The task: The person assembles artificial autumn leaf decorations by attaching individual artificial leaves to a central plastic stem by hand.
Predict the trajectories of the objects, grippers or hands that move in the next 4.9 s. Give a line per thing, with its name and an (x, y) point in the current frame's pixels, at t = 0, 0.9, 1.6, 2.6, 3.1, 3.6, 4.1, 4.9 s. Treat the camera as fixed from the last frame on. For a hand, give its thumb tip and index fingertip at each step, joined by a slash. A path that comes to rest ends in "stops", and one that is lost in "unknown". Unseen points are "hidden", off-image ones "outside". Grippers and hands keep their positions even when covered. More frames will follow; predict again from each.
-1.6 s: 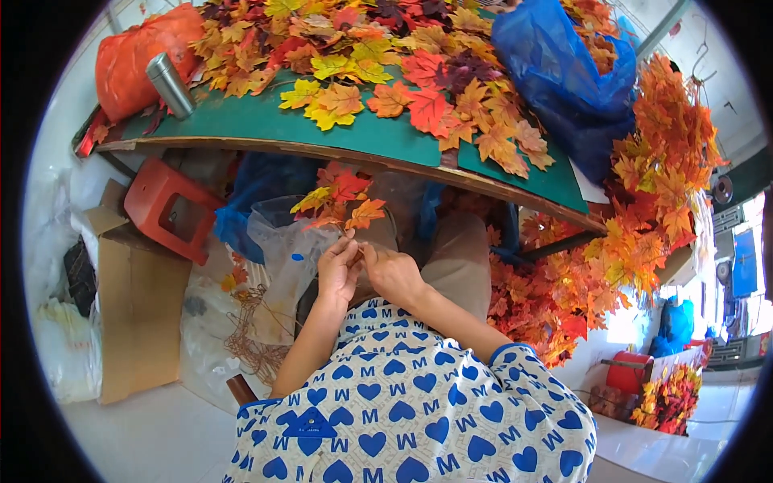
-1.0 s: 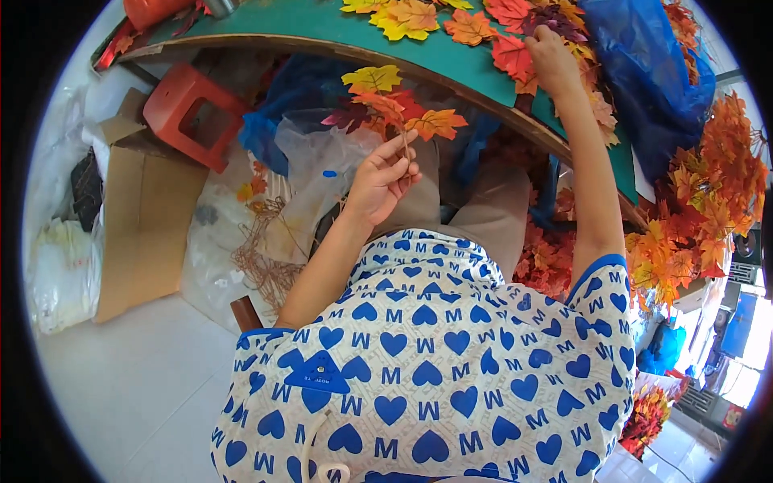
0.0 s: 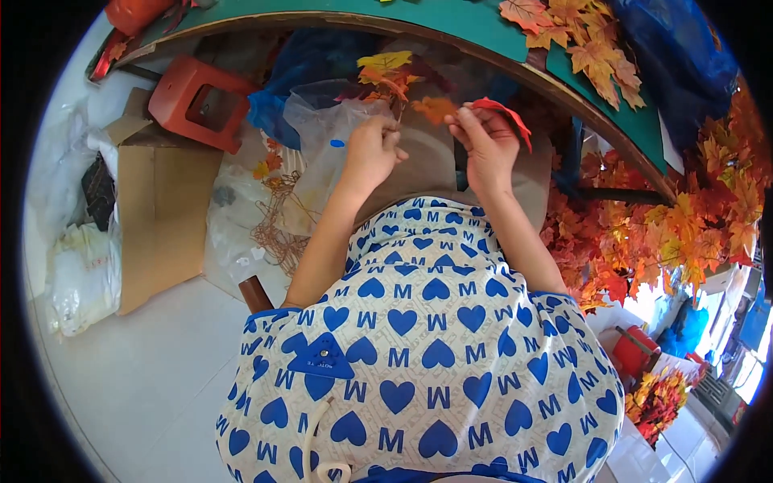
red maple leaf sprig: (501, 117) (468, 132) (467, 129) (460, 133) (450, 144) (412, 137) (383, 113) (363, 128)
left hand: (397, 135)/(394, 131) (420, 129)/(422, 114) (423, 131)/(423, 115) (415, 128)/(420, 113) (411, 134)/(412, 125) (409, 121)/(394, 106) (414, 122)/(417, 118) (398, 117)/(410, 103)
right hand: (468, 111)/(469, 106) (441, 127)/(438, 124) (441, 126)/(435, 126) (430, 129)/(423, 133) (423, 147)/(414, 152) (421, 144)/(420, 130) (413, 150)/(423, 125) (622, 68)/(622, 53)

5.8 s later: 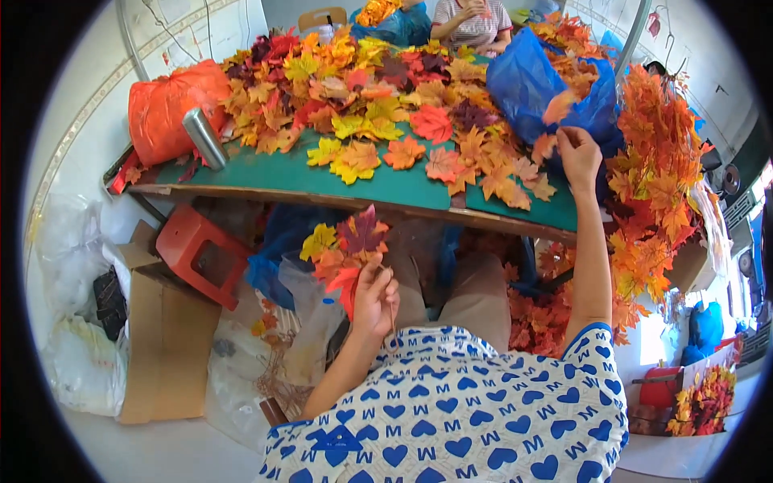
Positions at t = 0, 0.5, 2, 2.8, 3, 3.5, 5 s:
artificial maple branch with mixed-color leaves: (348, 250) (358, 249) (360, 254) (359, 254) (360, 255) (356, 252) (369, 245)
red maple leaf sprig: (345, 285) (350, 281) (356, 282) (356, 280) (355, 281) (353, 277) (352, 254)
peach two-leaf sprig: (553, 124) (419, 243) (411, 254) (411, 256) (411, 257) (406, 260) hidden
left hand: (385, 273)/(379, 255) (401, 272)/(394, 257) (404, 274)/(398, 260) (403, 276)/(398, 262) (403, 276)/(397, 262) (395, 274)/(391, 262) (396, 284)/(402, 278)
right hand: (558, 132)/(559, 128) (425, 254)/(420, 251) (418, 265)/(410, 266) (417, 267)/(409, 268) (415, 268)/(408, 269) (404, 274)/(400, 276) (400, 296)/(395, 262)

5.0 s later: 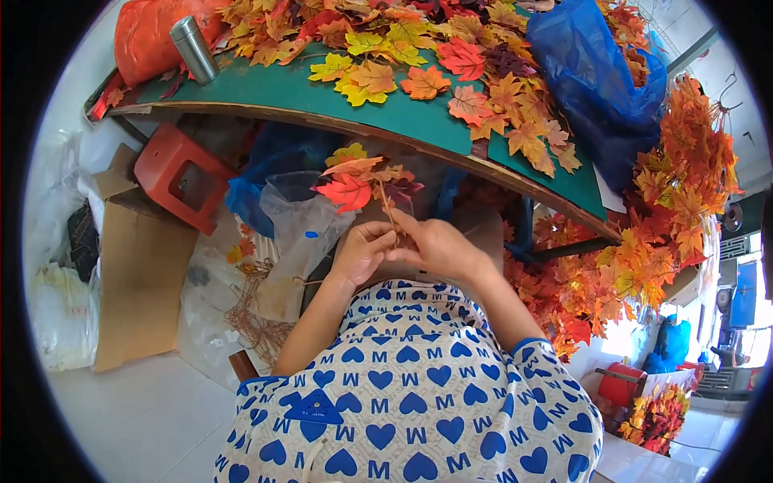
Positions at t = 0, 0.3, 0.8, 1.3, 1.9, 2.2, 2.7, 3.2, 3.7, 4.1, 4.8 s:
artificial maple branch with mixed-color leaves: (368, 184) (364, 177) (363, 177) (362, 184) (349, 179) (346, 187) (345, 188) (346, 189) (318, 186) (336, 184) (330, 183)
red maple leaf sprig: (345, 192) (344, 191) (346, 188) (341, 195) (330, 200) (329, 205) (329, 203) (325, 200) (301, 202) (319, 198) (308, 203)
orange and salmon leaf sprig: (470, 105) (465, 104) (488, 59) (491, 55) (429, 175) (418, 198) (419, 201) (412, 206) (374, 179) (396, 176) (380, 168)
left hand: (392, 233)/(400, 226) (395, 226)/(401, 216) (395, 224)/(400, 211) (390, 228)/(393, 213) (393, 220)/(388, 198) (391, 220)/(382, 195) (390, 219)/(383, 196) (383, 217)/(376, 202) (351, 202)/(342, 191) (368, 210)/(361, 190) (367, 212)/(363, 201)
right hand: (397, 249)/(396, 208) (454, 88)/(455, 76) (488, 54)/(491, 51) (506, 52)/(505, 49) (428, 183)/(426, 176) (408, 202)/(405, 198) (406, 206)/(404, 200) (392, 215)/(392, 209) (391, 231)/(382, 223) (397, 232)/(392, 223) (404, 225)/(400, 221)

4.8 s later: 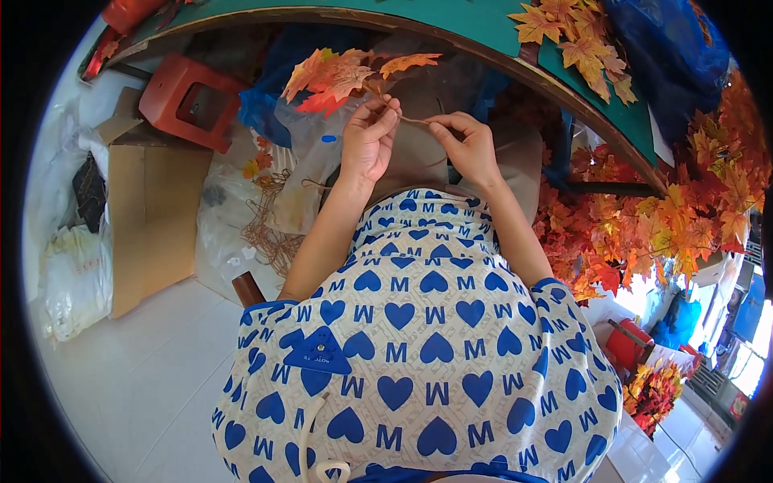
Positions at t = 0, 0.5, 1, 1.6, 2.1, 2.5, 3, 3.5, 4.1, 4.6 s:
artificial maple branch with mixed-color leaves: (348, 80) (377, 79) (373, 93) (331, 90) (317, 99) (389, 74) (389, 92) (379, 83) (385, 82) (375, 79)
red maple leaf sprig: (321, 103) (338, 81) (337, 109) (288, 123) (264, 139) (343, 97) (349, 93) (346, 85) (355, 78) (350, 79)
orange and salmon leaf sprig: (408, 63) (442, 106) (431, 110) (385, 72) (377, 93) (429, 66) (452, 125) (433, 105) (433, 106) (422, 104)
left hand: (391, 111)/(387, 99) (412, 121)/(421, 116) (417, 154)/(417, 149) (373, 125)/(380, 123) (371, 185)/(380, 194) (401, 123)/(407, 103) (436, 138)/(437, 129) (412, 122)/(411, 112) (414, 125)/(413, 113) (402, 124)/(401, 113)
right hand: (434, 128)/(430, 123) (435, 126)/(426, 131) (429, 142)/(419, 155) (405, 158)/(401, 131) (424, 162)/(417, 158) (508, 88)/(504, 84) outside outside outside outside

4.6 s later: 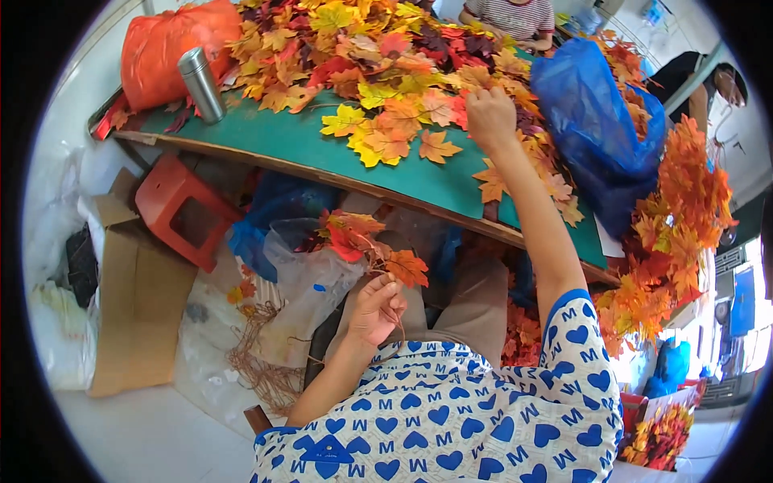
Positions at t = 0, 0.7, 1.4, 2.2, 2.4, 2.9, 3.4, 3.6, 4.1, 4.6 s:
artificial maple branch with mixed-color leaves: (366, 245) (346, 228) (357, 223) (353, 228) (359, 226) (383, 219) (395, 219) (394, 226) (406, 206) (403, 210)
golden yellow two-leaf sprig: hidden hidden hidden hidden outside (418, 109) (416, 117) (426, 114) (479, 163) (458, 206)
left hand: (390, 285)/(389, 276) (372, 277)/(369, 270) (383, 266)/(384, 261) (373, 264)/(373, 261) (377, 263)/(379, 262) (407, 254)/(406, 250) (412, 247)/(409, 239) (411, 249)/(408, 240) (434, 220)/(430, 209) (446, 225)/(440, 215)
right hand: (474, 109)/(475, 107) (397, 89)/(395, 52) (382, 32)/(384, 23) (352, 18)/(347, 23) outside (500, 131)/(495, 128) (446, 123)/(444, 119) (456, 115)/(458, 111) (489, 169)/(487, 160) (461, 217)/(459, 212)

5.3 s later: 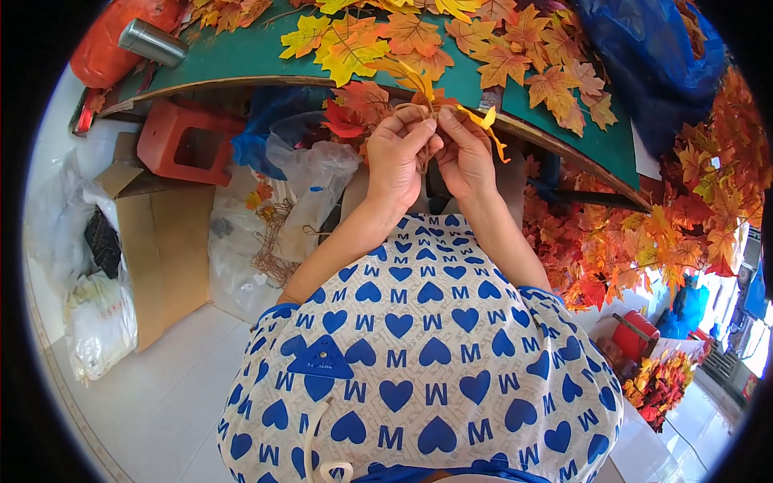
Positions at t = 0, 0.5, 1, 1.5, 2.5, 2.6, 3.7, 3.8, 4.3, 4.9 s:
artificial maple branch with mixed-color leaves: (377, 109) (379, 106) (364, 106) (360, 116) (371, 123) (369, 124) (360, 119) (360, 120) (362, 114) (356, 123)
golden yellow two-leaf sprig: (452, 103) (438, 114) (331, 116) (313, 133) (326, 136) (325, 137) (357, 129) (360, 132) (360, 128) (313, 132)
orange two-leaf sprig: (501, 63) (501, 63) (501, 63) (501, 63) (514, 47) (517, 45) (428, 106) (428, 108) (427, 105) (374, 103)
left hand: (428, 121)/(422, 111) (416, 121)/(415, 112) (342, 110)/(345, 92) (369, 137)/(371, 125) (359, 150)/(369, 142) (358, 150)/(368, 142) (404, 137)/(392, 112) (405, 137)/(393, 113) (406, 132)/(394, 108) (362, 123)/(367, 113)
right hand: (449, 113)/(447, 105) (438, 130)/(440, 118) (400, 161)/(392, 152) (396, 165)/(387, 163) (520, 40)/(532, 42) (525, 37)/(537, 39) (420, 117)/(420, 112) (421, 119)/(421, 114) (415, 118)/(418, 116) (400, 158)/(404, 138)

